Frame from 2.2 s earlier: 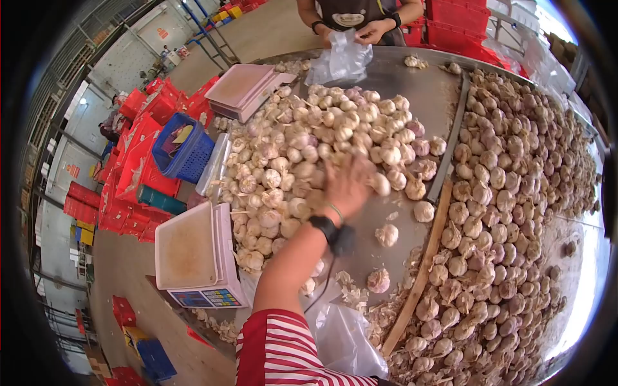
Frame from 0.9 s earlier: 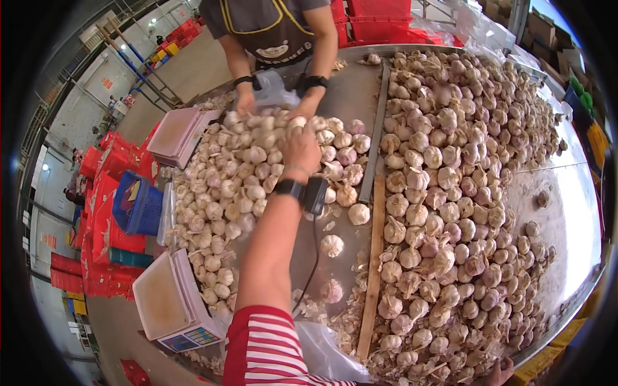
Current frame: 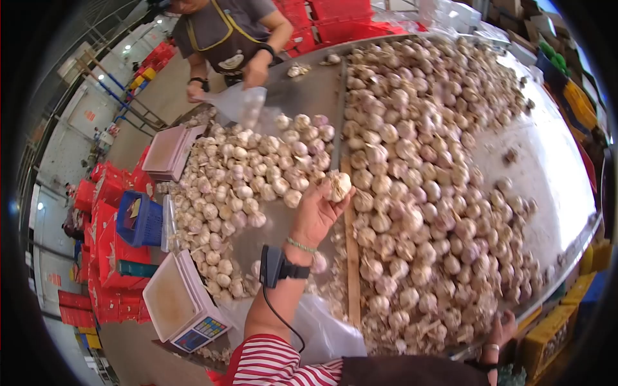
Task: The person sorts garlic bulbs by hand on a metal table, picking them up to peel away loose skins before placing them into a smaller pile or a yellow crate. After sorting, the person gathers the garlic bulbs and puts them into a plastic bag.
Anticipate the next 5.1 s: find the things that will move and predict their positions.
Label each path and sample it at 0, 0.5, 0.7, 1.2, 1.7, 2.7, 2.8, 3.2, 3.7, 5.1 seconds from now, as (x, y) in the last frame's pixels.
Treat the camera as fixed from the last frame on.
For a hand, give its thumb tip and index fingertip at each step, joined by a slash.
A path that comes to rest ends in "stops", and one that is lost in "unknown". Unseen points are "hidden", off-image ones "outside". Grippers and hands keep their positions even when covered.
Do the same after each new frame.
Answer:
white garlic bulb: (338, 186) (464, 351) (473, 370) (475, 368) (475, 358) hidden hidden hidden hidden hidden
handful of garlic bulbs: hidden hidden hidden hidden hidden hidden hidden (447, 291) hidden (399, 339)
left hand: (324, 181)/(335, 174) (463, 335)/(472, 334) (482, 352)/(477, 354) (492, 348)/(477, 359) (487, 337)/(483, 349) (322, 217)/(312, 214) (392, 244)/(384, 235) (446, 300)/(452, 284) (470, 262)/(477, 247) (389, 316)/(409, 318)
right hand: (495, 316)/(505, 311) (486, 360)/(501, 342) (471, 380)/(487, 364) (478, 373)/(482, 361) (489, 353)/(485, 349) (537, 333)/(547, 324) (525, 319)/(533, 310) (487, 310)/(491, 300) (521, 282)/(523, 279) (448, 292)/(439, 283)

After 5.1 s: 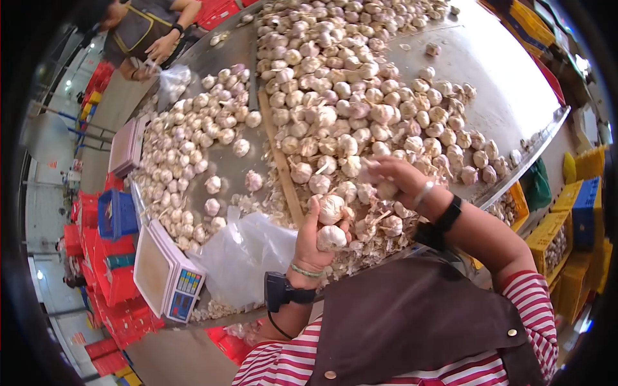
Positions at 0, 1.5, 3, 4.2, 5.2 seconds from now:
handful of garlic bulbs: hidden (353, 164) (360, 198) hidden hidden
left hand: (309, 198)/(336, 199) (357, 172)/(347, 155) (360, 178)/(371, 174) (337, 135)/(329, 129) (374, 150)/(368, 134)
right hand: (370, 165)/(363, 163) (466, 181)/(467, 175) (441, 155)/(437, 142) (455, 155)/(460, 150) (445, 174)/(439, 168)

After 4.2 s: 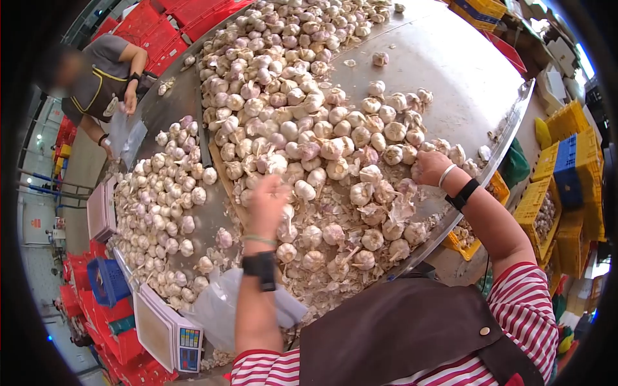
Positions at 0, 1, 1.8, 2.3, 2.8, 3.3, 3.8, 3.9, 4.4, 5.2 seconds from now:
handful of garlic bulbs: hidden (322, 175) (314, 264) hidden hidden hidden hidden hidden hidden hidden
handful of garlic bulbs: hidden hidden hidden hidden (277, 166) (319, 237) (193, 228) (164, 225) hidden hidden
left hand: (288, 187)/(280, 181) (331, 188)/(323, 172) (308, 262)/(326, 236) (182, 201)/(173, 196) (286, 170)/(273, 156) (305, 214)/(322, 211) (186, 224)/(194, 217) (162, 225)/(169, 217) (310, 158)/(308, 141) (299, 159)/(290, 151)
right hand: (418, 173)/(423, 165) (409, 196)/(403, 191) (323, 262)/(303, 233) (437, 156)/(443, 129) (426, 171)/(426, 147) (382, 195)/(374, 169) (381, 217)/(370, 187) (391, 206)/(383, 180) (332, 165)/(325, 144) (309, 147)/(303, 138)

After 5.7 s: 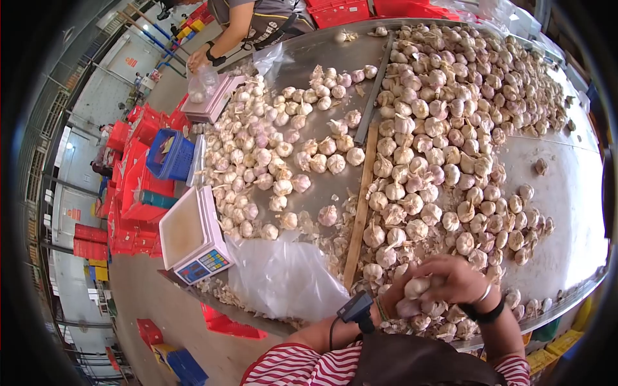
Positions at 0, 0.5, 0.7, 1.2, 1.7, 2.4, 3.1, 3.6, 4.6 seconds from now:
handful of garlic bulbs: (421, 296) (281, 164) hidden hidden hidden hidden hidden hidden hidden
handful of garlic bulbs: hidden hidden hidden (414, 186) (419, 212) (424, 258) (273, 148) hidden hidden
handful of garlic bulbs: hidden hidden hidden hidden hidden hidden hidden (394, 185) (413, 265)
left hand: (413, 262)/(441, 279) (260, 162)/(279, 152) (322, 150)/(320, 144) (413, 191)/(416, 181) (432, 196)/(429, 185) (418, 235)/(441, 241) (282, 158)/(286, 155) (397, 185)/(396, 177) (383, 221)/(431, 239)
right hand: (426, 299)/(421, 271) (463, 273)/(466, 255) (470, 221)/(472, 205) (455, 188)/(454, 176) (437, 169)/(440, 162) (454, 236)/(449, 216) (472, 253)/(474, 241) (435, 225)/(429, 212) (415, 237)/(409, 219)

